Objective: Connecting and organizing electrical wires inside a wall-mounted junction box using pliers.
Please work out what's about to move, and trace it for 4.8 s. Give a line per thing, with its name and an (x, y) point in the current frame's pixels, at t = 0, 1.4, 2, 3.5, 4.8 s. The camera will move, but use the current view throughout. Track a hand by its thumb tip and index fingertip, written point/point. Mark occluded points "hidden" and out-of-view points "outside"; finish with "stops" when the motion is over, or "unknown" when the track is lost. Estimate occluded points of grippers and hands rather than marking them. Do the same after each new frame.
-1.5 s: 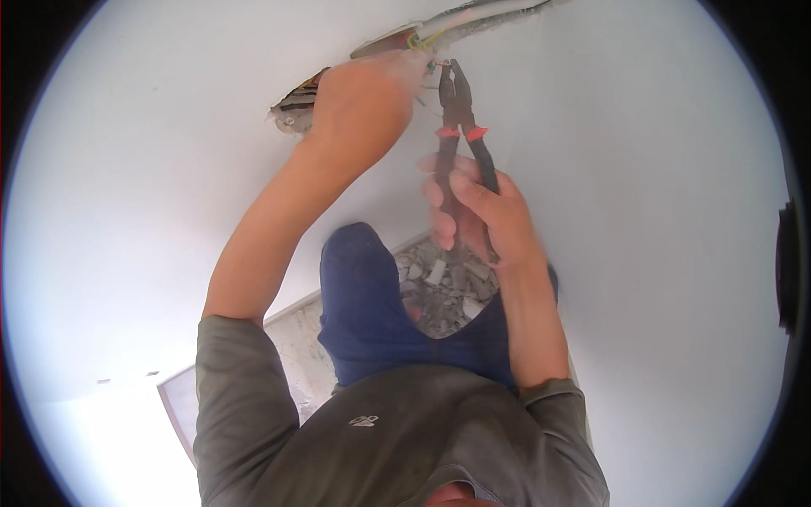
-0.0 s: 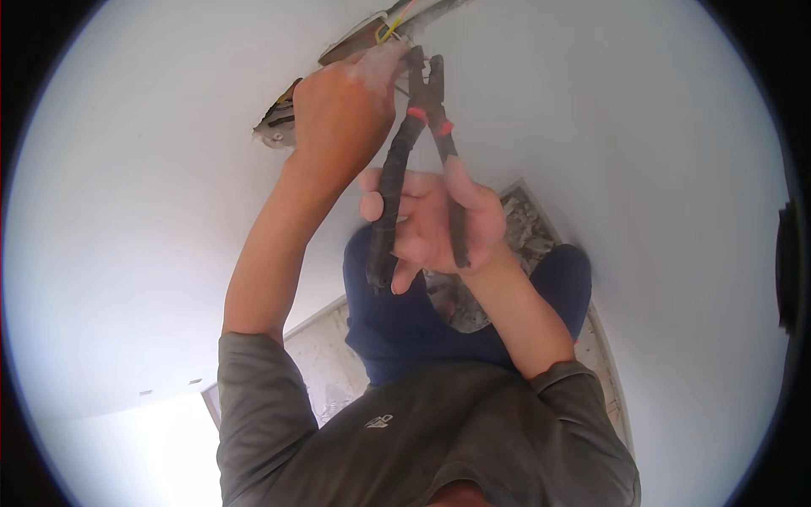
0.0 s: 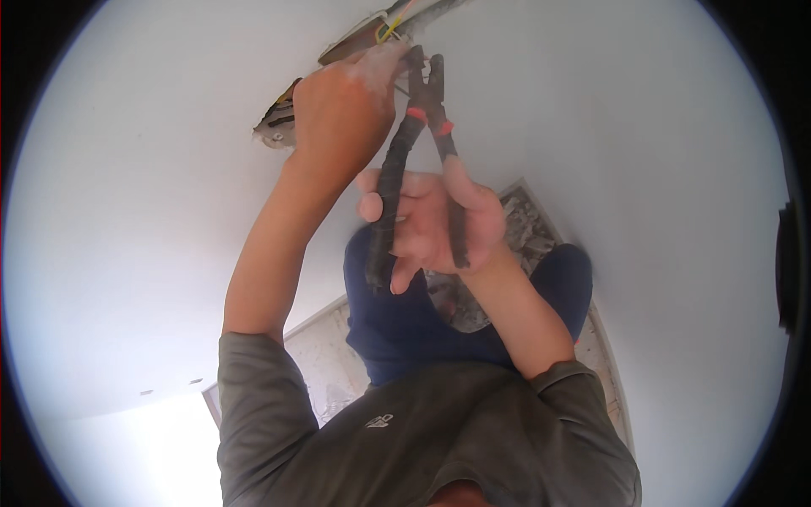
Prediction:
pliers with black and red handles: (428, 117) (466, 114) (450, 104) (489, 114) (504, 104)
twisted blue wires: hidden (434, 57) (422, 46) (417, 56) (410, 58)
left hand: (393, 66)/(402, 49) (414, 55)/(419, 40) (399, 47)/(409, 35) (385, 55)/(409, 41) (373, 75)/(385, 56)
right hand: (454, 148)/(357, 177) (446, 154)/(474, 119) (429, 143)/(441, 117) (511, 162)/(482, 175) (529, 156)/(549, 164)

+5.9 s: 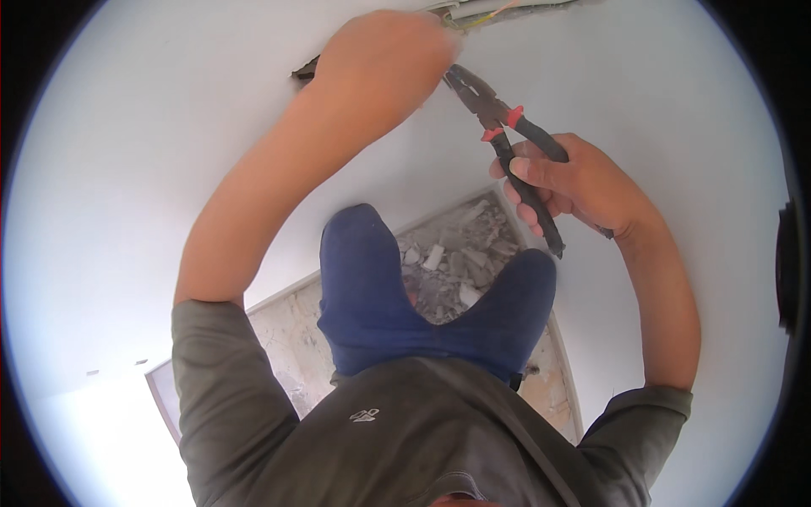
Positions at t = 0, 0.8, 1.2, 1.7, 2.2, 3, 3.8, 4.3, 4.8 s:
pliers with black and red handles: (501, 122) (506, 123) (491, 124) (507, 154) (507, 142) (526, 185) (534, 240) (531, 242) (522, 245)
twisted blue wires: (447, 74) (473, 64) (465, 64) (453, 76) hidden hidden (437, 57) stops
left hand: (418, 60)/(415, 60) (431, 51)/(451, 47) (425, 56)/(451, 52) (418, 72)/(447, 63) (440, 71)/(445, 67) (453, 90)/(454, 65) (426, 125)/(431, 114) (424, 78)/(441, 81) (444, 82)/(457, 84)
right hand: (511, 164)/(501, 174) (548, 164)/(499, 167) (523, 167)/(462, 148) (522, 210)/(503, 175) (520, 188)/(502, 164) (544, 236)/(505, 204) (520, 270)/(518, 242) (534, 240)/(514, 223) (520, 239)/(502, 220)

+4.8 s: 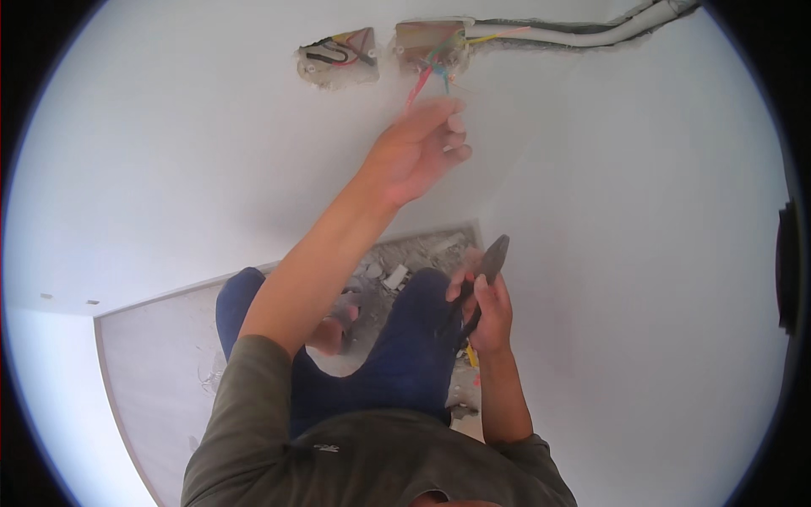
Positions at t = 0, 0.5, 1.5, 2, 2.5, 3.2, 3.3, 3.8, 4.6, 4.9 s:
pliers with black and red handles: (482, 281) (485, 278) (536, 139) (499, 193) (490, 196) (481, 190) (480, 190) (506, 200) (482, 182) (485, 183)
twisted blue wires: (442, 76) (463, 96) (467, 121) (459, 111) stops
yellow-green wires: (480, 39) (480, 39) (519, 102) (487, 125) (482, 134) (476, 134) (476, 135) (476, 129) (482, 123) (481, 123)
left hand: (442, 102)/(454, 107) (484, 122)/(493, 127) (462, 133)/(485, 127) (435, 134)/(455, 131) (463, 142)/(483, 137) (462, 127)/(481, 132) (463, 128)/(482, 136) (471, 134)/(480, 138) (475, 129)/(491, 134) (470, 127)/(482, 131)
right hand: (480, 274)/(468, 253) (486, 271)/(481, 248) (528, 76)/(520, 85) (497, 147)/(495, 149) (491, 151)/(485, 153) (482, 147)/(476, 152) (483, 146)/(476, 151) (482, 157)/(499, 152) (484, 143)/(475, 143) (475, 155)/(487, 138)

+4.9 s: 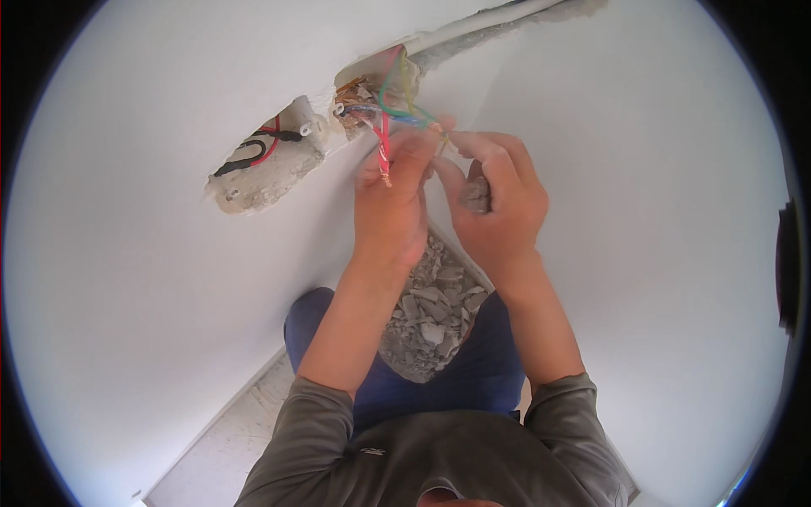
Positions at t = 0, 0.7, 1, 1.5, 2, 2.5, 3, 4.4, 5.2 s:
pliers with black and red handles: (476, 193) (474, 189) (479, 201) (473, 193) (473, 194) (475, 196) (470, 196) (506, 187) (495, 163)
left hand: (430, 133)/(442, 131) (437, 130)/(442, 132) (421, 125)/(434, 127) (438, 131)/(433, 150) (431, 131)/(440, 130) (428, 131)/(431, 132) (433, 130)/(442, 131) (422, 128)/(431, 126) (397, 128)/(425, 120)
right hand: (444, 163)/(456, 138) (459, 135)/(448, 147) (457, 165)/(471, 137) (453, 153)/(462, 131) (456, 147)/(446, 155) (456, 173)/(457, 140) (458, 141)/(447, 157) (454, 155)/(448, 157) (440, 140)/(438, 143)

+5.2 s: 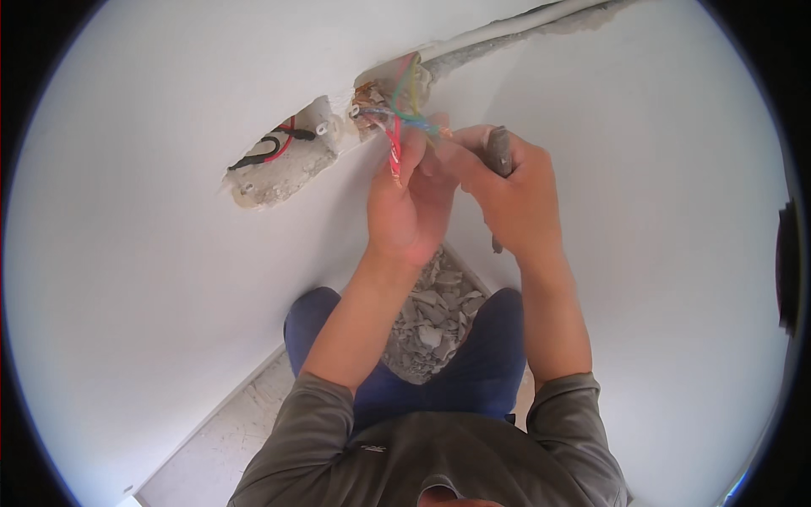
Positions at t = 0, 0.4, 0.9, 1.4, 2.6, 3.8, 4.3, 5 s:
pliers with black and red handles: (499, 171) (490, 173) (496, 167) (495, 184) (494, 183) (483, 230) (480, 212) (485, 208)
right hand: (448, 147)/(446, 150) (446, 155)/(449, 148) (448, 151)/(447, 150) (443, 153)/(441, 160) (472, 164)/(471, 156) (470, 254)/(463, 237) (474, 235)/(463, 216) (477, 230)/(466, 213)

